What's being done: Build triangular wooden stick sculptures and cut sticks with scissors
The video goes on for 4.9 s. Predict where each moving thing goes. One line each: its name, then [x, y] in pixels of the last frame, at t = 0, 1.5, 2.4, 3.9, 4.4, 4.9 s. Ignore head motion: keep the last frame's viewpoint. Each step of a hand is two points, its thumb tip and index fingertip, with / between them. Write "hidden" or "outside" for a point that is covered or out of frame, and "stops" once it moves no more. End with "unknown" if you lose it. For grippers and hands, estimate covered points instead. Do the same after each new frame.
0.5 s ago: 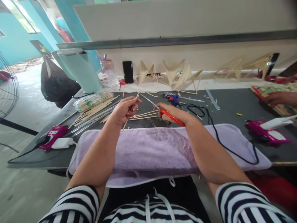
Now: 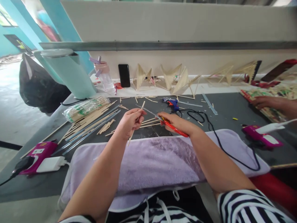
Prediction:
scissors with red and yellow handles: [165, 122] [165, 124] [162, 125] [172, 118] [173, 121] [177, 121]
thin wooden stick: [137, 120] [140, 125] [139, 120] [139, 124] [141, 124] [143, 126]
left hand: [144, 111]/[145, 114] [149, 114]/[150, 118] [146, 113]/[146, 117] [147, 120]/[148, 123] [150, 122]/[149, 124] [150, 123]/[148, 126]
right hand: [166, 127]/[156, 118] [166, 129]/[156, 123] [162, 128]/[152, 121] [171, 122]/[172, 117] [170, 118]/[170, 113] [154, 123]/[152, 124]

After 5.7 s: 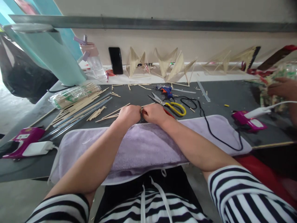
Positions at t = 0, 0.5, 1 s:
thin wooden stick: [125, 107] [118, 103] [129, 100]
left hand: [138, 112]/[139, 114] [118, 85]/[122, 90] [133, 94]/[136, 96]
right hand: [143, 112]/[144, 114] [138, 121]/[134, 122] [137, 127]/[133, 129]

